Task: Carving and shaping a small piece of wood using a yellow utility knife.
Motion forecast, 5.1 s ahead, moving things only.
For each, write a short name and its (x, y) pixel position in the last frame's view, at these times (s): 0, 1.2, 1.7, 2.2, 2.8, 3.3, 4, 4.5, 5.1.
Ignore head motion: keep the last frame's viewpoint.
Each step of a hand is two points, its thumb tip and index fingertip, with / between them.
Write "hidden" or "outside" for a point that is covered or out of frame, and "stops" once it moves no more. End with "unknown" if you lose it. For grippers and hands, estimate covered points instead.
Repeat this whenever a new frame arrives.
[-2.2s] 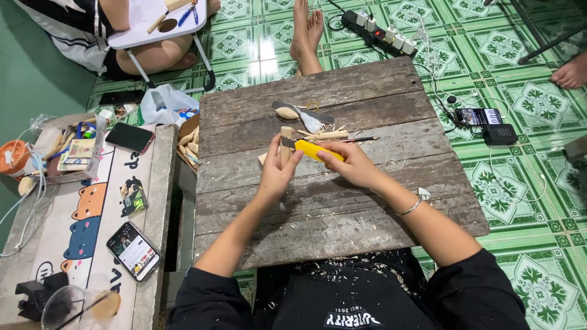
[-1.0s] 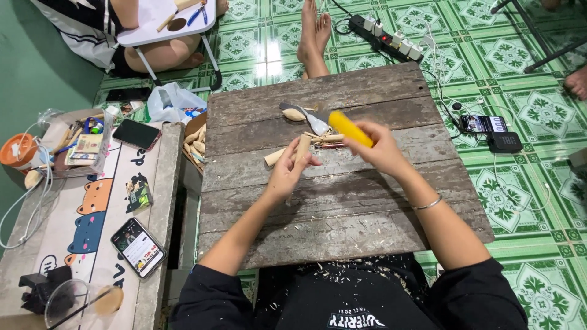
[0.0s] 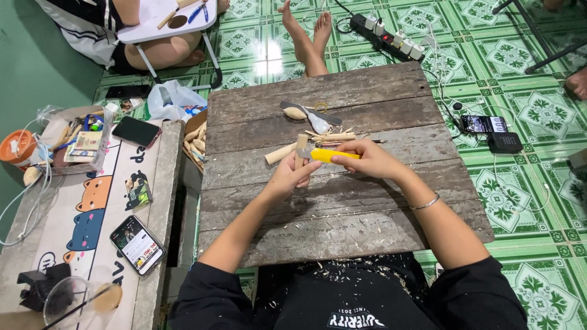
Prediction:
whittled wooden stick: (302, 151) (297, 152) (297, 150) (288, 149) (297, 148) (292, 148) (296, 151) stops
left hand: (320, 162)/(308, 164) (316, 161)/(299, 169) (320, 159)/(304, 160) (310, 147)/(294, 163) (317, 158)/(305, 158) (311, 150)/(295, 165) (311, 152)/(303, 167) (316, 158)/(309, 154) (322, 161)/(311, 164)
right hand: (334, 158)/(329, 159) (331, 160)/(326, 158) (332, 162)/(326, 159) (323, 155)/(317, 153) (328, 161)/(322, 160) (323, 158)/(318, 155) (325, 159)/(318, 157) (329, 162)/(325, 163) (330, 160)/(325, 161)

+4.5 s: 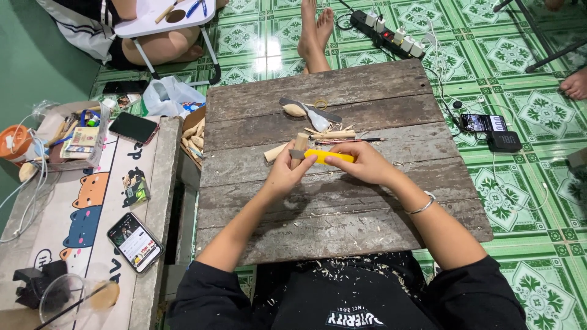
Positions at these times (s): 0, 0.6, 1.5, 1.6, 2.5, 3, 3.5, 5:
left hand: (316, 155)/(308, 151) (321, 158)/(310, 161) (312, 149)/(294, 165) (311, 146)/(295, 164) (299, 150)/(305, 144) (311, 154)/(306, 152) (312, 152)/(296, 166) (313, 150)/(297, 166)

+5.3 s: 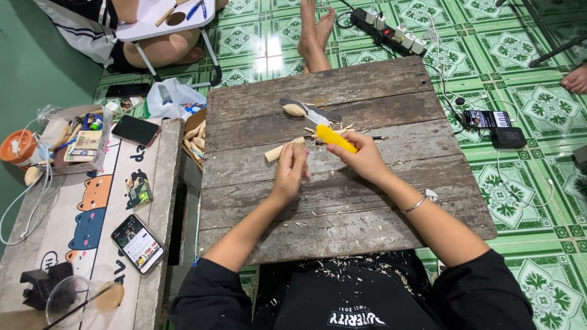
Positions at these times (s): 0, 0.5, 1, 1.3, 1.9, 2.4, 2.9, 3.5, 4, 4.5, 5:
yellow utility knife: (333, 138) (346, 123) (346, 122) (341, 130) (324, 153) (327, 155) (326, 154) (326, 156) (326, 160) (326, 159) (325, 155)
whittled wooden stick: (299, 151) (318, 161) (325, 154) (311, 151) (304, 148) (305, 147) (304, 147) (303, 148) stops
left hand: (304, 150)/(307, 155) (325, 165)/(321, 161) (324, 165)/(313, 160) (313, 157)/(318, 147) (323, 158)/(315, 132) (321, 159)/(312, 130) (324, 159)/(318, 140) (322, 159)/(312, 162) (325, 159)/(310, 163) (326, 156)/(310, 157) (326, 154)/(311, 164)
right hand: (327, 148)/(331, 145) (336, 138)/(337, 130) (344, 136)/(332, 130) (337, 142)/(330, 130) (329, 160)/(328, 146) (334, 164)/(333, 149) (334, 164)/(332, 149) (333, 165)/(330, 150) (334, 169)/(330, 153) (333, 167)/(330, 151) (330, 164)/(329, 149)

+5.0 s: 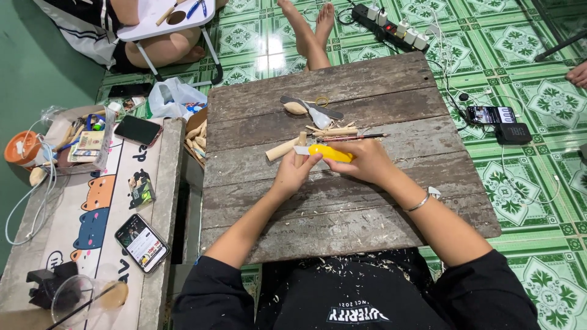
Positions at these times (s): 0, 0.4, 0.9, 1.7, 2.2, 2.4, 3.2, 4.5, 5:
yellow utility knife: (326, 153) (324, 153) (325, 153) (378, 97) (370, 111) (370, 111) (369, 111) (369, 111) (373, 100)
whittled wooden stick: (301, 148) (299, 148) (300, 148) (277, 129) (266, 120) (273, 129) (285, 131) (276, 136) (283, 125)
smooth wooden dowel: (283, 149) (283, 149) (283, 149) (283, 149) (283, 149) (283, 149) (295, 140) (274, 146) (274, 146)
left hand: (327, 152)/(311, 162) (320, 152)/(303, 164) (320, 155)/(307, 165) (279, 133)/(279, 115) (262, 129)/(264, 113) (272, 131)/(269, 115) (293, 147)/(284, 140) (280, 140)/(273, 121) (282, 132)/(271, 132)
right hand: (331, 162)/(329, 147) (327, 162)/(326, 146) (328, 161)/(327, 147) (386, 111)/(386, 98) (382, 119)/(381, 110) (381, 119)/(381, 109) (380, 120)/(379, 109) (381, 119)/(381, 109) (383, 113)/(380, 101)

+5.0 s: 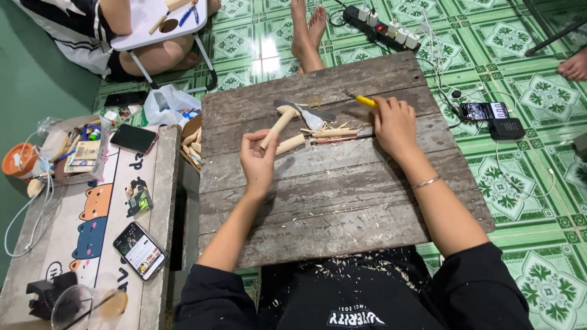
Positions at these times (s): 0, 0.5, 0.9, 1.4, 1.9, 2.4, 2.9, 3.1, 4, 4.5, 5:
yellow utility knife: (366, 101) (318, 144) (314, 151) (313, 149) (341, 123) (311, 148) (311, 146) (311, 145) (315, 144) (311, 153) (311, 153)
whittled wooden stick: (277, 129) (294, 131) (297, 132) (296, 130) (299, 133) (300, 129) (300, 127) (300, 126) (306, 132) (298, 137) (299, 137)
left hand: (276, 136)/(265, 136) (290, 145)/(287, 127) (291, 147)/(290, 130) (290, 146)/(290, 128) (292, 147)/(294, 131) (292, 148)/(293, 129) (292, 146)/(292, 126) (292, 146)/(293, 127) (296, 155)/(294, 135) (287, 146)/(295, 130) (290, 148)/(296, 133)
right hand: (377, 113)/(373, 102) (318, 155)/(309, 133) (316, 158)/(307, 143) (317, 156)/(308, 141) (336, 130)/(333, 108) (316, 156)/(306, 141) (315, 153)/(305, 139) (316, 152)/(307, 139) (322, 152)/(312, 140) (319, 160)/(308, 148) (319, 160)/(308, 148)

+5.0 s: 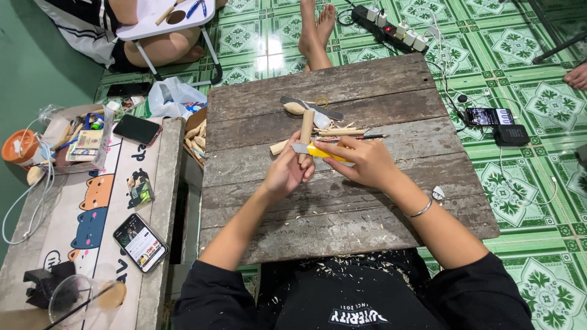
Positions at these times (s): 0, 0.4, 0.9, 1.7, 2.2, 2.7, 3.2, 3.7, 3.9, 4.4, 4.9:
yellow utility knife: (319, 151) (320, 147) (319, 145) (319, 143) (319, 143) (318, 150) (339, 142) (334, 144) (334, 144) (331, 144) (342, 139)
whittled wooden stick: (306, 135) (307, 131) (306, 127) (305, 126) (306, 125) (307, 131) (312, 149) (323, 138) (324, 138) (325, 141) (317, 146)
left hand: (296, 145)/(303, 131) (297, 145)/(301, 146) (296, 142)/(293, 155) (297, 142)/(292, 156) (296, 140)/(293, 155) (295, 142)/(292, 160) (303, 147)/(317, 137) (313, 154)/(317, 137) (315, 154)/(319, 138) (315, 156)/(321, 142) (307, 149)/(318, 139)
right hand: (326, 159)/(316, 146) (325, 157)/(316, 145) (325, 155)/(316, 144) (324, 154)/(316, 139) (323, 153)/(317, 139) (320, 160)/(315, 143) (325, 156)/(333, 135) (325, 152)/(327, 142) (326, 151)/(328, 141) (330, 153)/(328, 145) (332, 149)/(333, 141)

